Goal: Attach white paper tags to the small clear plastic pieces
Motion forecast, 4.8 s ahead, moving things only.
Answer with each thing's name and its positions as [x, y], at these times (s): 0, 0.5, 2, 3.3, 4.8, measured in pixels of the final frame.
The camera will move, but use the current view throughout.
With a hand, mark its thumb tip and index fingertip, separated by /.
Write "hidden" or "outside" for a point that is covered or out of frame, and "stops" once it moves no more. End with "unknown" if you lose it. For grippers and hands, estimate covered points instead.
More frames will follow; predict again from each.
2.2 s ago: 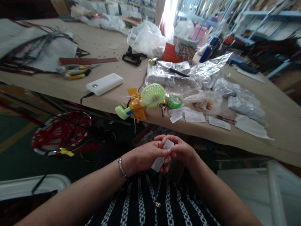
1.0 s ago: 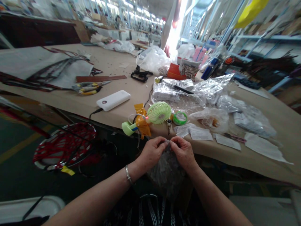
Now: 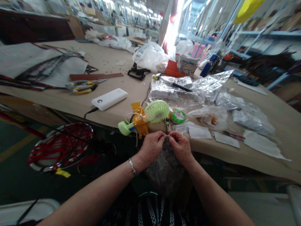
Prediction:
white paper tag bundle: [166, 138] [166, 146] hidden hidden hidden
white paper tag bundle: hidden hidden [178, 156] [178, 162] [175, 161]
left hand: [165, 136]/[166, 141] [163, 141]/[165, 146] [183, 150]/[184, 151] [184, 154]/[185, 157] [183, 156]/[182, 157]
right hand: [169, 137]/[168, 140] [170, 144]/[169, 144] [198, 141]/[195, 137] [218, 148]/[220, 139] [176, 171]/[170, 170]

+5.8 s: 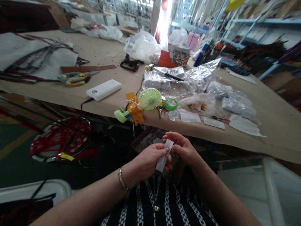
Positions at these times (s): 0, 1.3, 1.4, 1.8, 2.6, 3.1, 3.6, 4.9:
white paper tag bundle: [165, 155] [160, 126] [159, 125] [160, 124] hidden hidden hidden hidden
white paper tag bundle: hidden hidden hidden hidden hidden [171, 121] [168, 138] [168, 139]
left hand: [172, 149]/[172, 153] [158, 124]/[160, 127] [157, 123]/[160, 126] [157, 122]/[160, 126] [155, 132]/[158, 131] [165, 130]/[167, 135] [173, 132]/[174, 134] [173, 133]/[174, 135]
right hand: [170, 148]/[167, 135] [161, 124]/[161, 126] [161, 123]/[161, 125] [161, 123]/[161, 124] [172, 124]/[172, 118] [173, 126]/[170, 125] [186, 127]/[186, 119] [201, 129]/[208, 120]

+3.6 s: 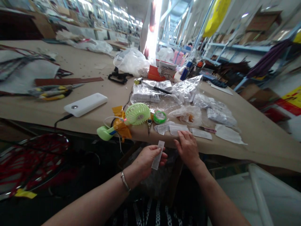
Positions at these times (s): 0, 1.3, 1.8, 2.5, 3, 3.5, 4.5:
white paper tag bundle: [158, 155] [158, 157] [157, 158] [156, 154] [158, 162] [159, 168] [149, 161]
left hand: [164, 148]/[165, 150] [163, 149]/[165, 151] [162, 150]/[164, 152] [162, 150]/[162, 151] [163, 152]/[166, 156] [166, 160]/[167, 163] [155, 151]/[157, 157]
right hand: [176, 141]/[176, 132] [191, 142]/[197, 132] [203, 143]/[200, 140] [158, 164]/[154, 164] [165, 154]/[164, 144] [163, 161]/[157, 156] [154, 148]/[156, 150]

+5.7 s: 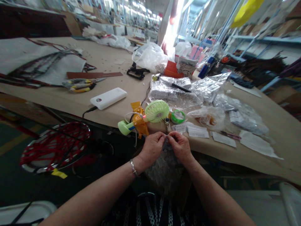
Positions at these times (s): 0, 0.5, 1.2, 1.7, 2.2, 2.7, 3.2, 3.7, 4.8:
white paper tag bundle: [166, 139] [166, 145] hidden hidden hidden hidden hidden hidden hidden
left hand: [165, 136]/[167, 141] [164, 140]/[166, 145] [170, 149]/[171, 153] [180, 150]/[182, 151] [181, 153]/[183, 154] [184, 155]/[188, 154] [183, 156]/[183, 156] [178, 153]/[179, 153] [179, 155]/[180, 156]
right hand: [169, 137]/[167, 139] [170, 143]/[169, 141] [183, 138]/[179, 137] [191, 148]/[190, 137] [199, 141]/[196, 139] [183, 164]/[177, 164] [178, 168]/[172, 168] [212, 147]/[216, 138] [174, 169]/[169, 170]

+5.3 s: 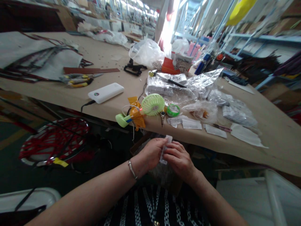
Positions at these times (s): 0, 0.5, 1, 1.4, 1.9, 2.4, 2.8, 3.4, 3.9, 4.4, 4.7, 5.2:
white paper tag bundle: [166, 149] [167, 154] [166, 158] [167, 160] [162, 154] [159, 149] [161, 135] [162, 131] [162, 130] [159, 138] hidden hidden
left hand: [172, 142]/[172, 145] [174, 145]/[176, 149] [176, 151]/[174, 156] [176, 155]/[176, 158] [171, 148]/[171, 152] [167, 143]/[166, 148] [161, 136]/[163, 140] [160, 129]/[162, 134] [160, 128]/[162, 133] [159, 133]/[161, 138] [155, 140]/[158, 139] [155, 145]/[157, 147]
right hand: [167, 158]/[161, 158] [173, 144]/[174, 144] [172, 147]/[170, 142] [171, 154]/[167, 150] [169, 147]/[166, 139] [165, 138]/[166, 141] [163, 133]/[164, 135] [164, 129]/[163, 131] [164, 128]/[163, 131] [165, 133]/[164, 132] [175, 118]/[172, 114] [177, 121]/[176, 121]

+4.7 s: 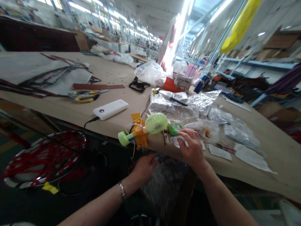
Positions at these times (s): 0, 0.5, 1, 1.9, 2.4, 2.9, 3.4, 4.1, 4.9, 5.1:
white paper tag: hidden hidden hidden hidden hidden [181, 143] [180, 160] [159, 175] [149, 186] [148, 186]
left hand: [158, 161]/[161, 159] [157, 166]/[160, 168] [166, 167]/[169, 171] [178, 164]/[179, 168] [181, 163]/[181, 166] [184, 160]/[183, 163] [186, 160]/[187, 162] [166, 171]/[166, 174] [156, 182]/[155, 186] [155, 183]/[154, 187]
right hand: [179, 139]/[177, 134] [181, 141]/[180, 141] [181, 149]/[178, 149] [181, 150]/[179, 151] [180, 151]/[180, 152] [188, 149]/[184, 148] [182, 178]/[178, 177] [189, 180]/[186, 177] unknown

